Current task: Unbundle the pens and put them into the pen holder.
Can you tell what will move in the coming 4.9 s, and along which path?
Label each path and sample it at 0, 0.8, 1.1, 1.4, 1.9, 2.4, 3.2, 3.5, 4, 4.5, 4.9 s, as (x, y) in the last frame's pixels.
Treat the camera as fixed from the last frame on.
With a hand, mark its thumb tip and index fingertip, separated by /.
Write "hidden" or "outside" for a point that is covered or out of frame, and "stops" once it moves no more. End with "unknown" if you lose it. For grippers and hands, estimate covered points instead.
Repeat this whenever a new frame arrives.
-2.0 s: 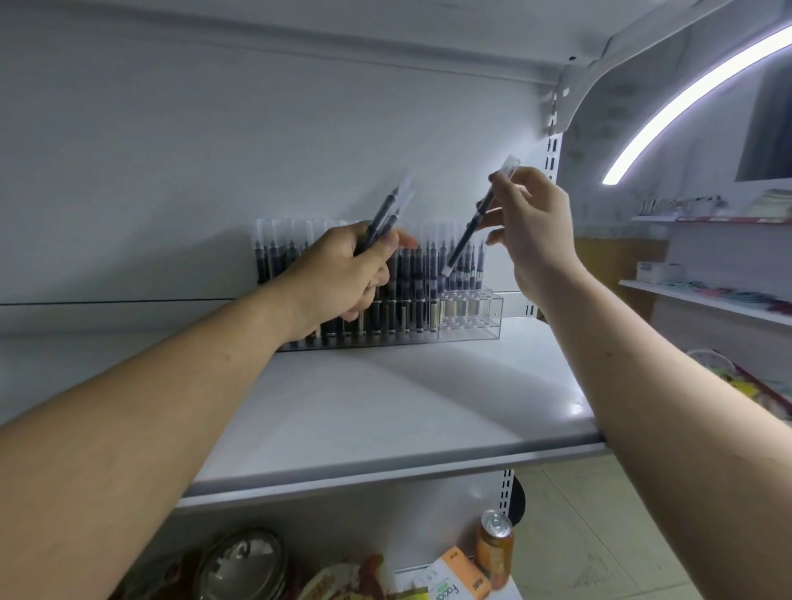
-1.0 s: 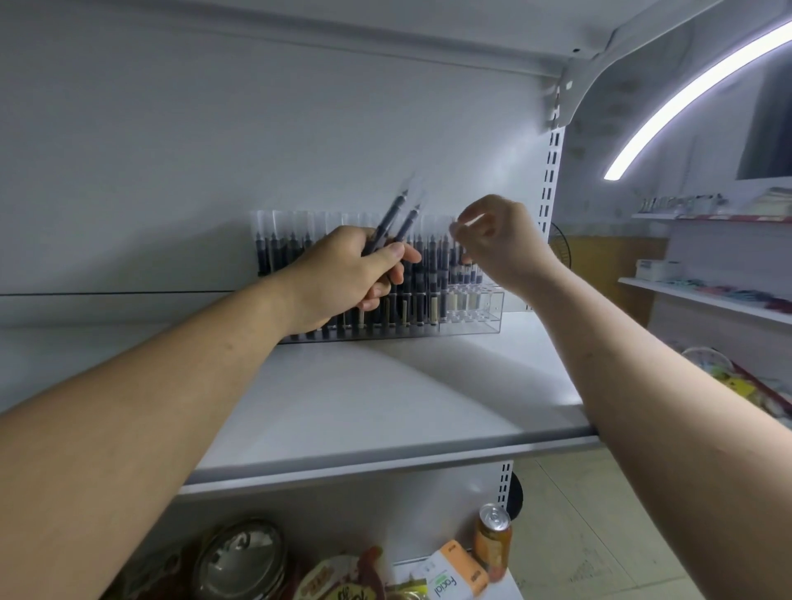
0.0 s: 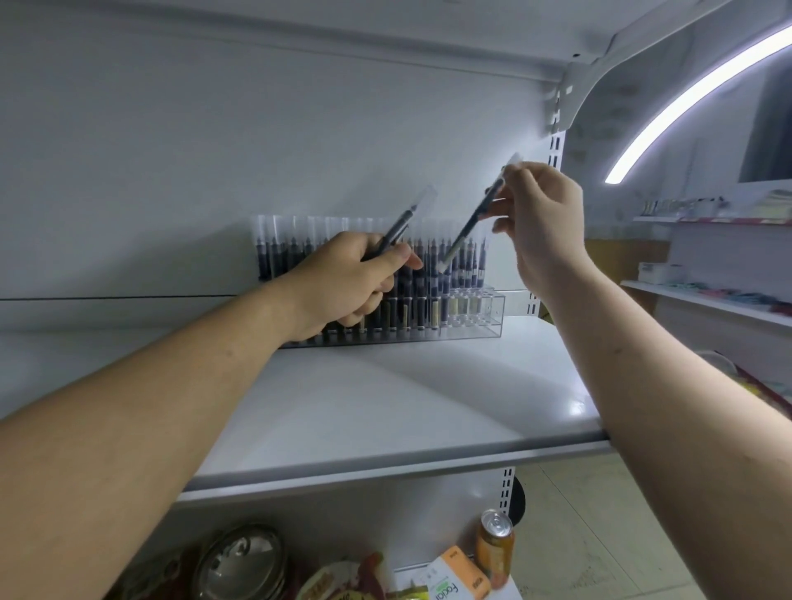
black pen with clear cap: (478, 215) (449, 272) hidden hidden hidden hidden hidden hidden hidden hidden hidden
black pen with clear cap: hidden (415, 235) (417, 238) (420, 234) (465, 210) (469, 242) (460, 272) hidden hidden hidden hidden
small bunch of black pens: (396, 230) (392, 232) (395, 236) (395, 230) (398, 232) (405, 232) (416, 228) (419, 209) (430, 231) (479, 244) (462, 263)
left hand: (400, 248)/(412, 268) (397, 250)/(410, 266) (400, 254)/(412, 267) (403, 250)/(419, 261) (402, 252)/(410, 277) (387, 237)/(403, 265) (402, 246)/(413, 254) (404, 227)/(408, 237) (425, 251)/(420, 259) (429, 253)/(427, 218) (427, 257)/(426, 219)
right hand: (512, 176)/(499, 181) (452, 230)/(455, 233) (464, 211)/(470, 209) (441, 227)/(435, 231) (488, 176)/(482, 190) (481, 200)/(478, 202) (471, 218)/(474, 215) (463, 211)/(446, 214) (449, 200)/(444, 207) (497, 190)/(490, 202) (461, 219)/(459, 214)

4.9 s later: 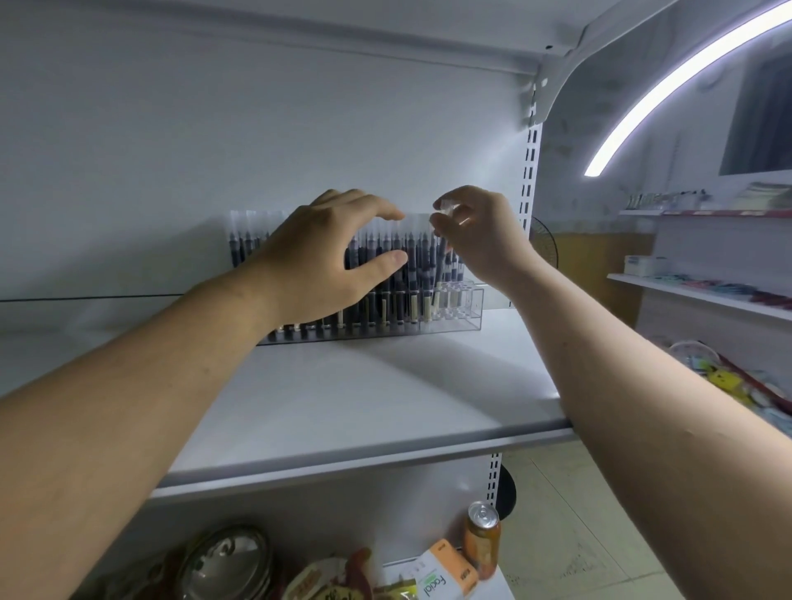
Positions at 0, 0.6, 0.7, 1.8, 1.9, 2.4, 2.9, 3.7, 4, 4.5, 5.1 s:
bunch of black pens: hidden hidden hidden outside outside outside outside (315, 175) (379, 188) (372, 217) (365, 227)
black pen with clear cap: hidden hidden hidden hidden hidden hidden hidden (334, 167) (401, 187) (472, 213) (455, 233)
left hand: (400, 250)/(400, 212) (390, 247)/(388, 207) (384, 240)/(379, 196) outside outside outside outside (329, 210)/(326, 223) (390, 216)/(384, 228) (380, 247)/(382, 246) (381, 247)/(374, 261)
right hand: (437, 213)/(437, 208) (446, 202)/(439, 201) (444, 196)/(443, 188) outside outside outside outside (359, 140)/(358, 164) (432, 165)/(421, 182) (488, 172)/(479, 181) (470, 203)/(464, 210)

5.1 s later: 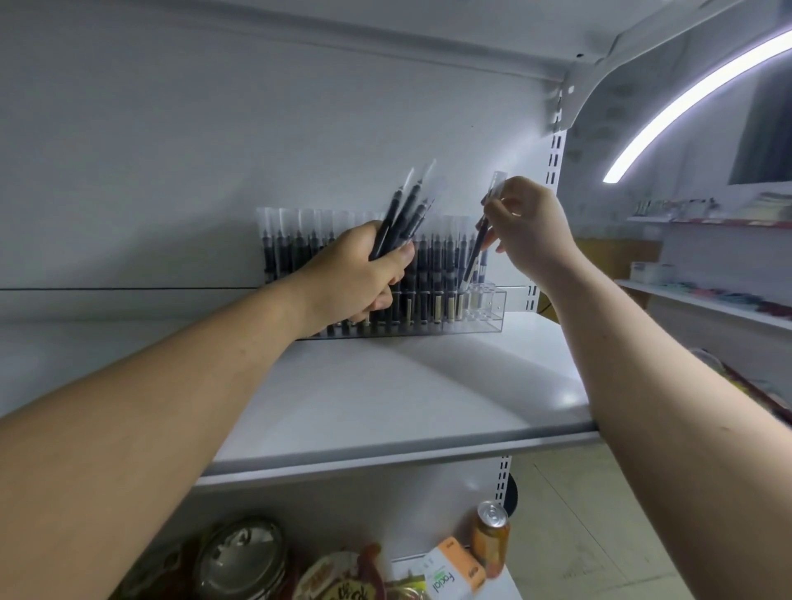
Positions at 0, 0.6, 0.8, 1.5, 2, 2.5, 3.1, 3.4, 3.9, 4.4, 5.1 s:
black pen with clear cap: (480, 235) (479, 241) (471, 260) (467, 270) hidden hidden hidden hidden hidden hidden hidden
black pen with clear cap: hidden hidden hidden hidden (426, 230) (442, 215) (490, 227) (481, 232) (471, 260) (468, 268) hidden
left hand: (412, 247)/(404, 261) (412, 247)/(401, 262) (411, 247)/(402, 262) (410, 253)/(408, 264) (416, 248)/(429, 243) (410, 250)/(409, 263) (408, 256)/(409, 264) (408, 256)/(406, 268) (408, 258)/(407, 268) (410, 258)/(413, 266) (419, 244)/(428, 240)
right hand: (497, 207)/(490, 214) (496, 216)/(489, 226) (479, 235)/(476, 247) (467, 240)/(473, 253) (434, 239)/(432, 239) (473, 198)/(461, 205) (504, 193)/(499, 195) (497, 201)/(490, 202) (476, 229)/(471, 230) (485, 239)/(480, 247) (449, 219)/(441, 224)

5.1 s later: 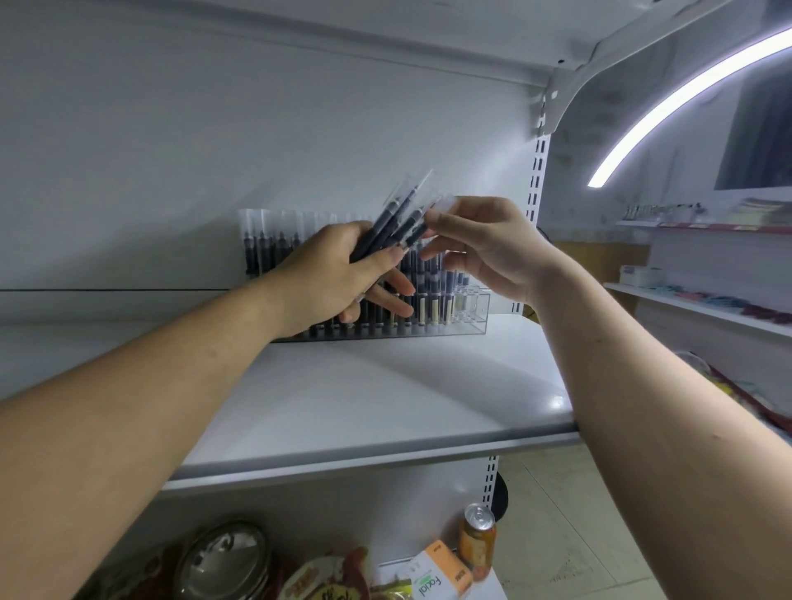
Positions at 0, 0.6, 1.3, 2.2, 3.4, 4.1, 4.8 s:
black pen with clear cap: (413, 236) (489, 220) (463, 255) (459, 271) hidden hidden hidden
black pen with clear cap: hidden hidden hidden hidden (419, 238) (474, 237) (459, 268)
left hand: (400, 246)/(410, 243) (387, 246)/(399, 254) (387, 246)/(398, 256) (389, 255)/(400, 262) (390, 252)/(402, 258) (385, 239)/(404, 247) (384, 246)/(400, 255)
right hand: (431, 222)/(424, 227) (507, 173)/(493, 183) (471, 225)/(463, 237) (460, 244)/(457, 265) (432, 237)/(425, 232) (478, 204)/(473, 219) (459, 244)/(466, 214)

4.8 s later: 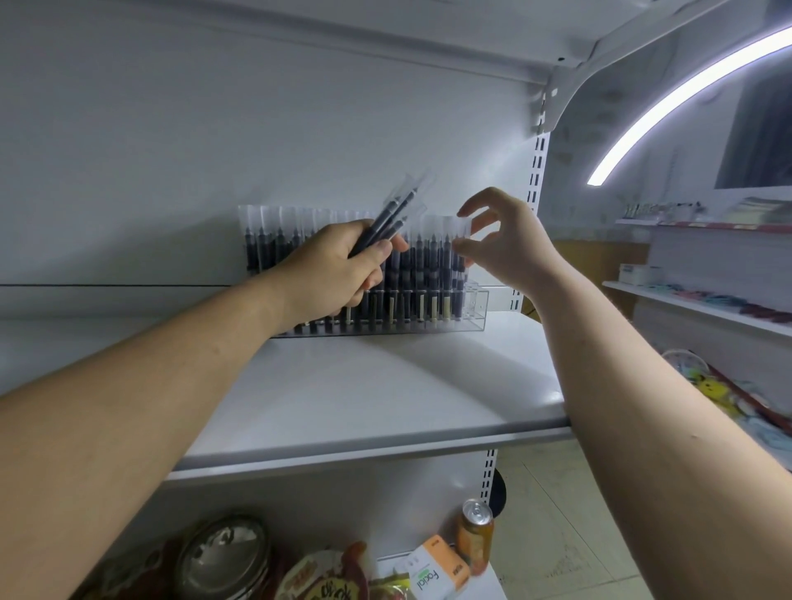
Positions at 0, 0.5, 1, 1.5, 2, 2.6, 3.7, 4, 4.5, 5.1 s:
bunch of black pens: (381, 225) (385, 223) (387, 230) (385, 229) (387, 232) (386, 229) (377, 235) (381, 235) (381, 230) (404, 225)
black pen with clear cap: hidden hidden (419, 227) (506, 218) (473, 246) (466, 262) hidden hidden hidden hidden
black pen with clear cap: hidden hidden hidden hidden hidden (403, 227) (483, 226) (478, 237) (470, 266) hidden
left hand: (384, 243)/(399, 252) (386, 246)/(402, 255) (392, 253)/(409, 261) (381, 251)/(400, 260) (384, 253)/(401, 264) (388, 247)/(402, 262) (393, 240)/(389, 264) (384, 241)/(387, 263) (379, 237)/(380, 265) (387, 246)/(401, 267)
right hand: (458, 242)/(465, 212) (453, 208)/(447, 206) (445, 204)/(439, 210) (523, 174)/(520, 174) (479, 208)/(477, 209) (495, 200)/(488, 198) (494, 193)/(493, 192) (486, 206)/(483, 205) (479, 230)/(480, 231) (429, 219)/(427, 222)

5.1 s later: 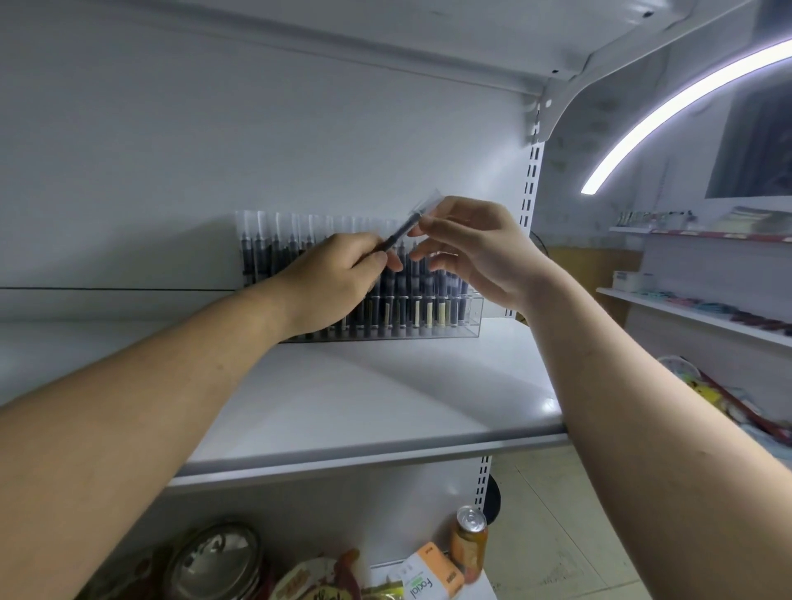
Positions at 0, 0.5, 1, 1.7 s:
bunch of black pens: (400, 233) (480, 232) (482, 249) (470, 275)
left hand: (383, 253)/(397, 273) (404, 280)/(406, 268) (410, 276)/(408, 251) (407, 277)/(405, 257)
right hand: (425, 226)/(423, 230) (505, 181)/(492, 192) (494, 192)/(489, 197) (467, 225)/(478, 207)

